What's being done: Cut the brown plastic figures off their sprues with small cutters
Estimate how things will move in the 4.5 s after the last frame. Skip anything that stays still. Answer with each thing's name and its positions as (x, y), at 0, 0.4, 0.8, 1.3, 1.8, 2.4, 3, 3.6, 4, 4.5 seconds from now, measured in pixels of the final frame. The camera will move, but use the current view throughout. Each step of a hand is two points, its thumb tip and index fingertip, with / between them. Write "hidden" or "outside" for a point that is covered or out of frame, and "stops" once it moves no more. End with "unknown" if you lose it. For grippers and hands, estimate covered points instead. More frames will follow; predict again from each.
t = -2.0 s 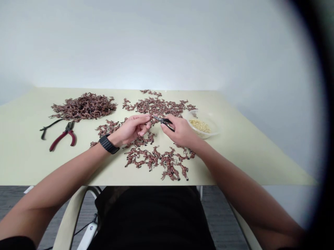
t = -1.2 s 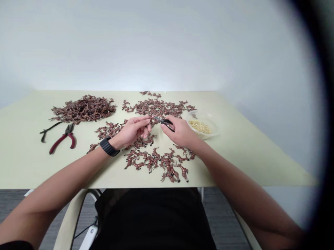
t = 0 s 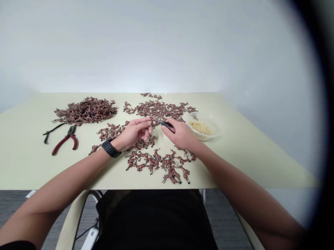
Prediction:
left hand: (151, 123)/(154, 124) (152, 121)/(157, 121) (155, 124)/(157, 116) (152, 123)/(154, 115) (152, 123)/(155, 123) (151, 122)/(156, 120) (152, 123)/(157, 119) (151, 122)/(154, 115) (152, 123)/(157, 119) (152, 123)/(157, 119)

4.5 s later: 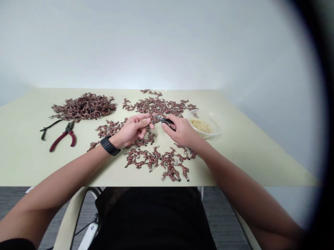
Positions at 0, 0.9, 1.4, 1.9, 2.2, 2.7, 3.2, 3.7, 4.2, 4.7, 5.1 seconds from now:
left hand: (152, 120)/(156, 116) (150, 126)/(155, 115) (150, 124)/(154, 114) (151, 124)/(154, 115) (154, 123)/(154, 115) (154, 122)/(156, 117) (152, 122)/(156, 119) (151, 121)/(153, 123) (150, 125)/(154, 115) (151, 120)/(154, 117) (152, 121)/(156, 117)
right hand: (162, 125)/(167, 127) (161, 121)/(166, 133) (162, 122)/(168, 131) (162, 123)/(167, 132) (162, 123)/(168, 131) (162, 125)/(166, 129) (161, 126)/(165, 129) (161, 126)/(164, 128) (160, 121)/(163, 133) (161, 123)/(166, 127) (161, 125)/(164, 127)

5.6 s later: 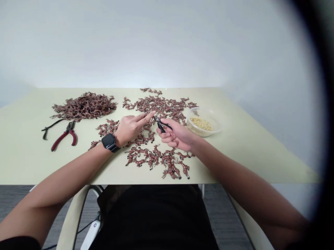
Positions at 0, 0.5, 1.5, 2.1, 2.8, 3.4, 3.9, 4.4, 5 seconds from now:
black-handled small cutters: (161, 125) (164, 121) (166, 116) (165, 120) (163, 121) (163, 121) (159, 121) (162, 118) (163, 120)
left hand: (146, 123)/(154, 114) (152, 119)/(155, 116) (152, 118)/(153, 110) (152, 121)/(151, 122) (152, 125)/(152, 125) (151, 116)/(155, 117) (152, 120)/(150, 104) (151, 117)/(151, 105) (152, 118)/(156, 116)
right hand: (159, 120)/(162, 132) (161, 124)/(165, 125) (164, 117)/(167, 124) (162, 121)/(165, 127) (161, 125)/(162, 120) (161, 125)/(162, 121) (157, 123)/(160, 130) (161, 119)/(162, 127) (161, 124)/(163, 123)

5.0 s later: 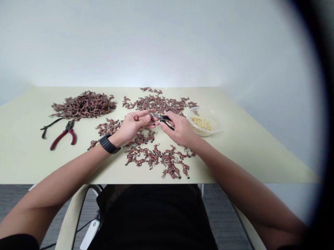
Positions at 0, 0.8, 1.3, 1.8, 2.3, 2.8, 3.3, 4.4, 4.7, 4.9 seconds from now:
left hand: (152, 117)/(156, 115) (149, 121)/(151, 107) (152, 118)/(156, 116) (152, 118)/(157, 115) (149, 123)/(153, 109) (153, 119)/(155, 111) (154, 120)/(153, 108) (153, 118)/(158, 113) (151, 121)/(152, 107) (149, 122)/(154, 110)
right hand: (161, 124)/(163, 122) (160, 122)/(164, 132) (161, 123)/(165, 125) (162, 125)/(165, 125) (161, 120)/(165, 133) (161, 125)/(164, 125) (159, 122)/(165, 129) (163, 124)/(164, 124) (161, 122)/(167, 130) (162, 120)/(167, 131)

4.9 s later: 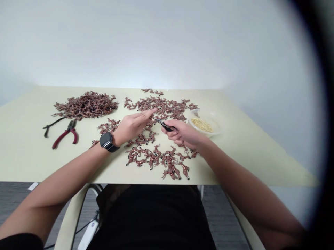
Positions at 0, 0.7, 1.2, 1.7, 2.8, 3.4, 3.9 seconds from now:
brown plastic deer figure: (150, 119) (147, 121) (148, 119) (128, 105) hidden hidden hidden
left hand: (151, 123)/(155, 111) (154, 120)/(159, 115) (157, 122)/(154, 109) (134, 106)/(134, 96) (135, 120)/(137, 119) (137, 130)/(137, 129) (139, 126)/(139, 125)
right hand: (164, 121)/(167, 132) (163, 126)/(165, 126) (161, 122)/(165, 131) (161, 126)/(165, 127) (161, 135)/(165, 128) (162, 129)/(164, 121) (162, 128)/(164, 122)

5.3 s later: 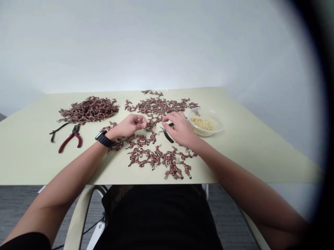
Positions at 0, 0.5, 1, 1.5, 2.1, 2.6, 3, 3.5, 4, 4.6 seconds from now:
brown plastic deer figure: (141, 122) (149, 126) (150, 125) (151, 124) (152, 126) (152, 130) (153, 131) (156, 130) (156, 128) (157, 127)
left hand: (147, 127)/(145, 129) (160, 130)/(154, 132) (161, 127)/(155, 128) (155, 128)/(155, 122) (152, 119)/(155, 127) (157, 126)/(153, 131) (157, 126)/(158, 134) (164, 130)/(163, 131) (162, 132)/(160, 132) (159, 132)/(157, 131)
right hand: (163, 123)/(162, 125) (155, 131)/(156, 131) (156, 129)/(160, 131) (160, 124)/(161, 127) (161, 123)/(162, 125) (161, 123)/(163, 126) (161, 123)/(163, 126) (160, 127)/(161, 129) stops

